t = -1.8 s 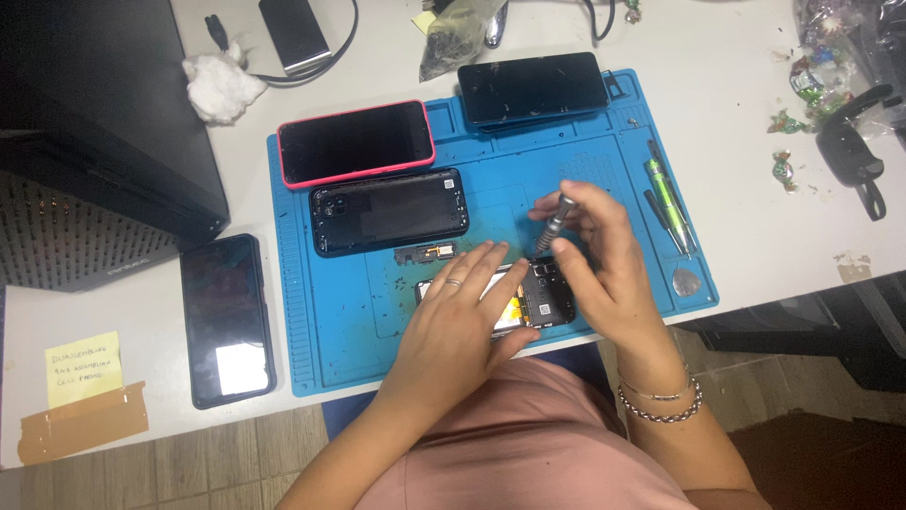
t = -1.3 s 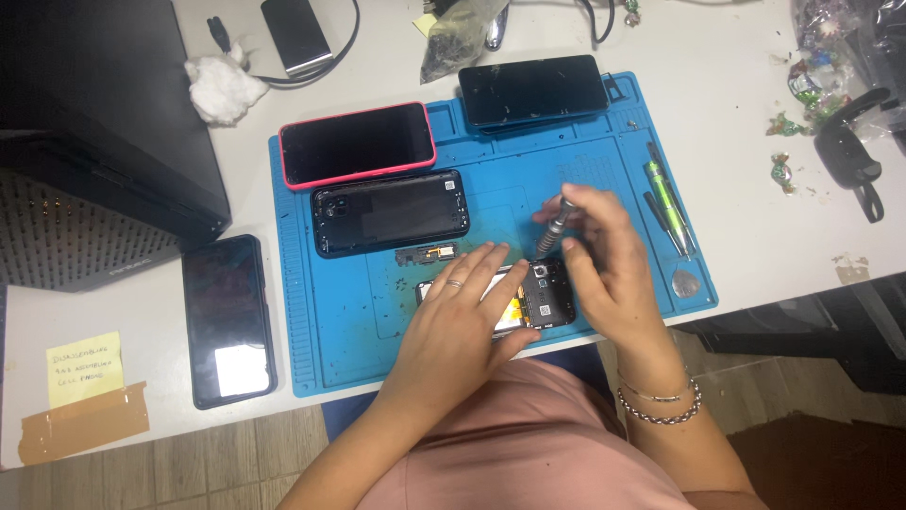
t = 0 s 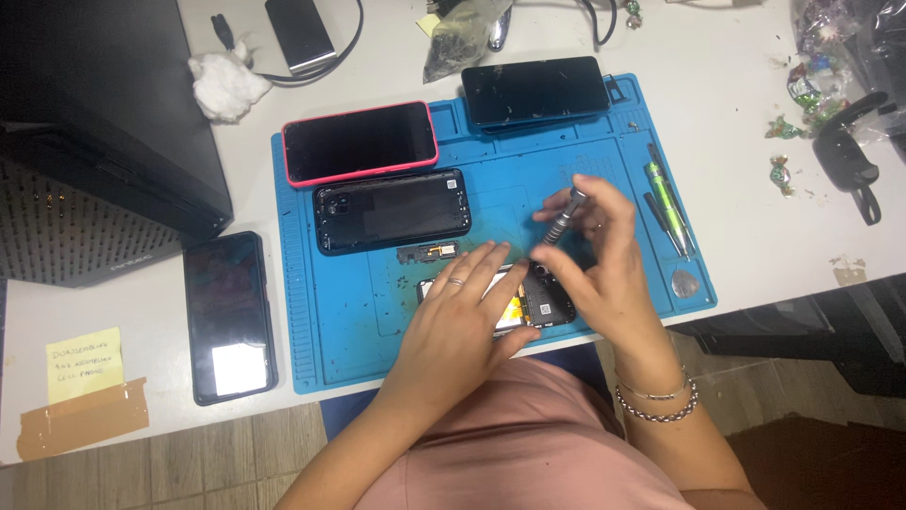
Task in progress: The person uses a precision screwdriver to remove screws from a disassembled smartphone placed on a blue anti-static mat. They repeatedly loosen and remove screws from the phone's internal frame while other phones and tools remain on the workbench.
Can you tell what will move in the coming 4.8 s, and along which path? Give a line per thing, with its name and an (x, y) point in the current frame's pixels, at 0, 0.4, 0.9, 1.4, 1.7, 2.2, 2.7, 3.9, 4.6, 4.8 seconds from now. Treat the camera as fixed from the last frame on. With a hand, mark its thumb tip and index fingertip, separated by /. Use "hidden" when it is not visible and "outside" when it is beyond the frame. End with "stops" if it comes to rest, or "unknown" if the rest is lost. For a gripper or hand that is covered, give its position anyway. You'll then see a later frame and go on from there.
right hand: (540, 249)/(577, 181) (544, 243)/(575, 181) (549, 253)/(562, 197) (538, 250)/(565, 186) (560, 243)/(585, 189) (558, 241)/(585, 184) (561, 240)/(589, 185) (566, 237)/(606, 182) (562, 240)/(593, 187) (563, 242)/(585, 189)

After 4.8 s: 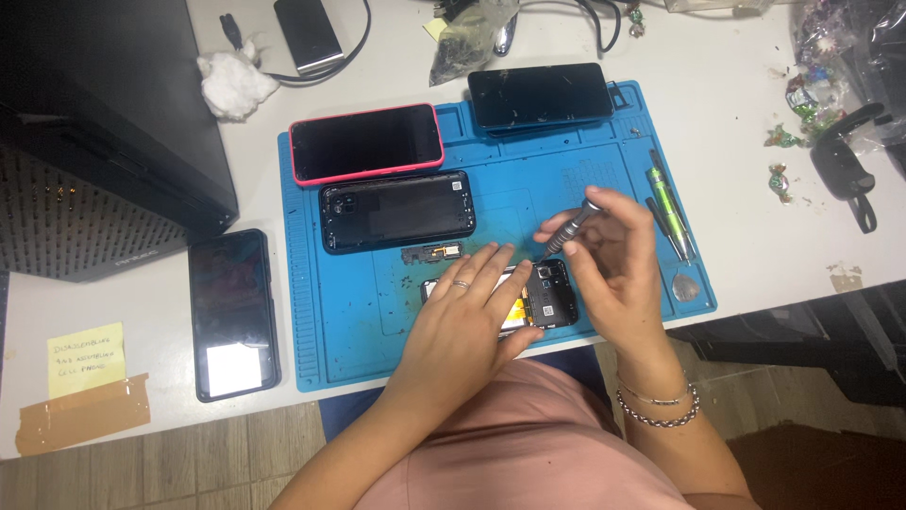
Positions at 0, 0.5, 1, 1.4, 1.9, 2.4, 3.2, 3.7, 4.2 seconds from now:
silver precision screwdriver: (568, 229) (570, 227) (569, 226) (586, 222) (631, 217) (645, 220) (629, 219) (583, 222) (577, 219)
left hand: (535, 329)/(529, 267) (536, 330)/(530, 266) (537, 332)/(530, 268) (537, 329)/(530, 265) (526, 267)/(538, 265) (534, 267)/(540, 269) (537, 300)/(537, 275) (547, 336)/(535, 278) (545, 333)/(536, 275)
right hand: (569, 243)/(591, 191) (553, 244)/(587, 188) (554, 249)/(588, 186) (575, 238)/(623, 178) (610, 228)/(683, 175) (623, 230)/(700, 179) (609, 230)/(681, 177) (565, 239)/(613, 181) (567, 232)/(606, 176)

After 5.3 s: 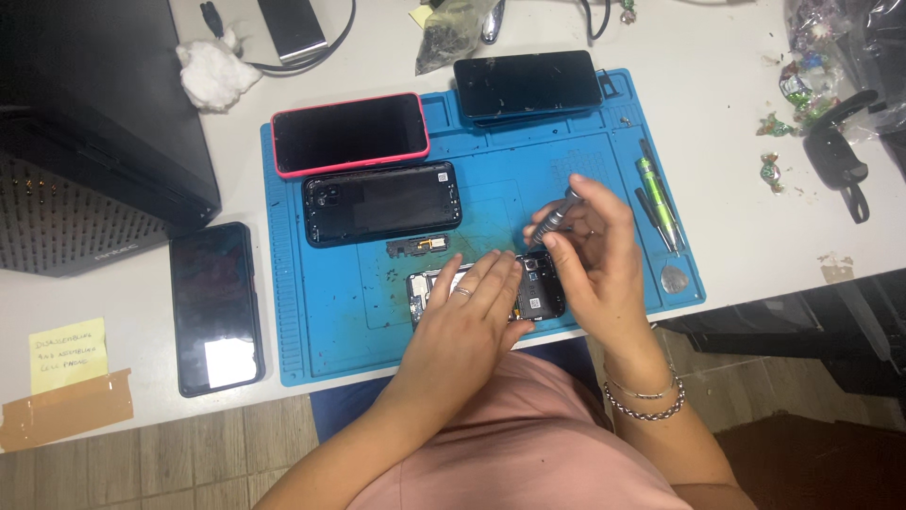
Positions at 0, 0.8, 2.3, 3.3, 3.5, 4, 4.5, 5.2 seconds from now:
silver precision screwdriver: (551, 221) (547, 222) (553, 215) (558, 214) (559, 214) (579, 208) (597, 207) (627, 200)
left hand: (530, 324)/(518, 267) (530, 323)/(519, 268) (528, 325)/(520, 266) (527, 325)/(519, 266) (528, 327)/(518, 267) (525, 286)/(518, 268) (518, 257)/(525, 259) (517, 249)/(525, 234)
right hand: (548, 234)/(575, 177) (541, 239)/(564, 181) (546, 235)/(578, 166) (549, 233)/(588, 168) (551, 233)/(592, 165) (566, 228)/(617, 163) (579, 228)/(641, 162) (604, 217)/(686, 158)

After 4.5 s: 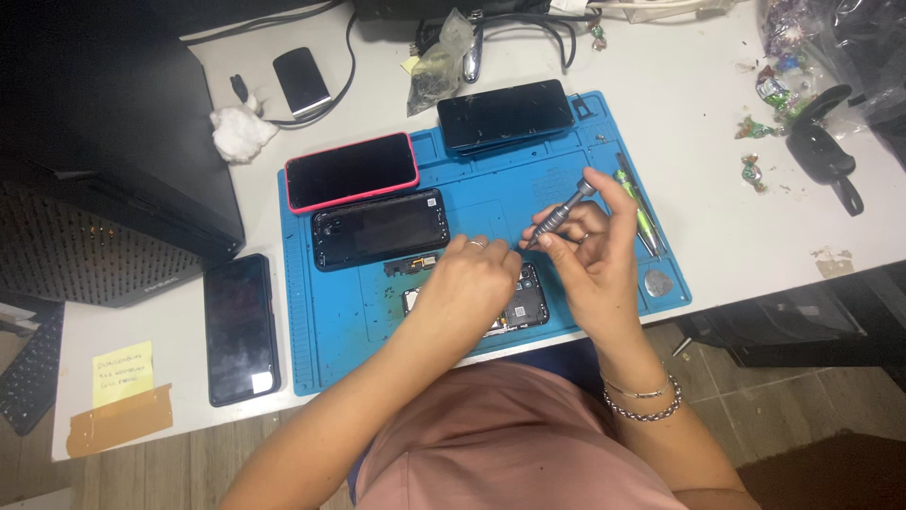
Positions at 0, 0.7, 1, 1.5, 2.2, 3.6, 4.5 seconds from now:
silver precision screwdriver: (558, 215) (583, 208) (584, 207) (585, 206) (587, 207) (546, 219) (540, 224)
left hand: (501, 268)/(508, 269) (500, 261)/(507, 247) (498, 229)/(495, 231) (501, 226)/(500, 224) (498, 221)/(503, 219) (511, 325)/(506, 290) (510, 322)/(506, 290)
right hand: (546, 236)/(591, 172) (566, 224)/(628, 165) (568, 223)/(631, 165) (569, 222)/(633, 165) (570, 223)/(635, 166) (539, 234)/(561, 183) (527, 242)/(543, 196)

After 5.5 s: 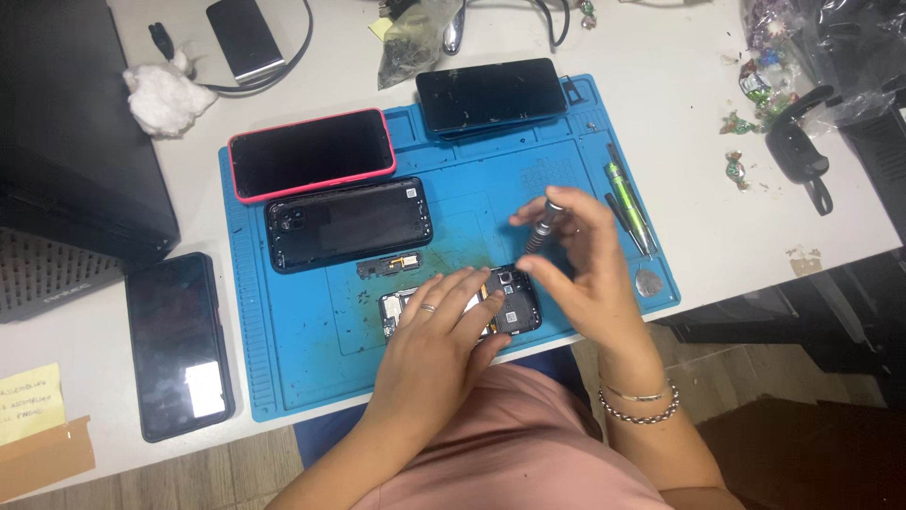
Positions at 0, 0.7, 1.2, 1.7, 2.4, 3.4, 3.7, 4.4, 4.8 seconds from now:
left hand: (505, 334)/(499, 297) (505, 335)/(499, 295) (504, 336)/(498, 297) (505, 337)/(498, 296) (504, 337)/(498, 296) (505, 336)/(499, 297) (506, 337)/(500, 297) (506, 337)/(498, 297) (530, 321)/(496, 248)
right hand: (518, 261)/(547, 197) (531, 244)/(552, 185) (539, 248)/(561, 190) (567, 241)/(562, 200) (524, 258)/(560, 192) (565, 241)/(560, 191) (548, 237)/(578, 182) (533, 226)/(579, 182) (532, 229)/(579, 181)

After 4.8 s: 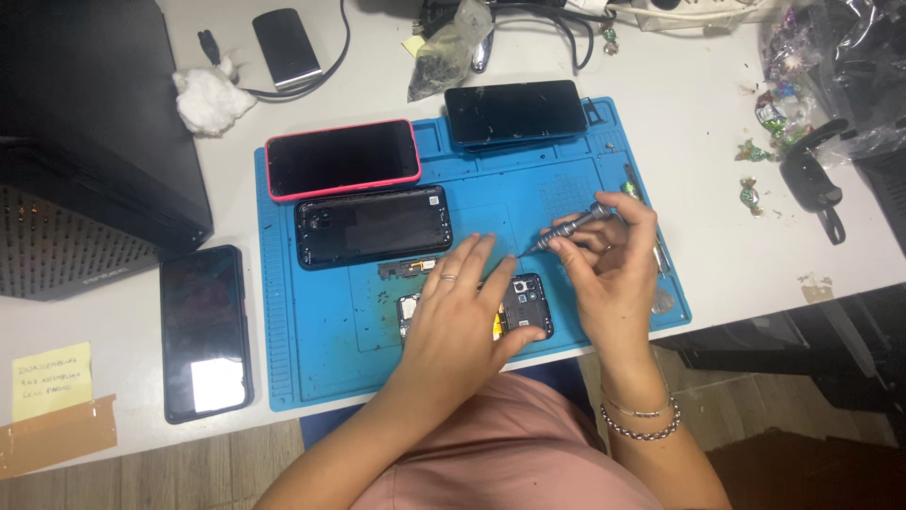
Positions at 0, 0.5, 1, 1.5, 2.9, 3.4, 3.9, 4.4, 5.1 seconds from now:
silver precision screwdriver: (565, 229) (589, 228) (568, 226) (591, 226) (573, 269) stops
left hand: (543, 331)/(513, 258) (532, 339)/(497, 260) (548, 331)/(514, 252) (540, 329)/(504, 247) (515, 347)/(501, 282) stops
right hand: (550, 242)/(598, 198) (579, 239)/(633, 199) (554, 237)/(603, 201) (579, 234)/(640, 194) (580, 279)/(596, 232) (573, 285)/(582, 239) (553, 298)/(584, 237) (551, 290)/(592, 234) (553, 296)/(592, 245)

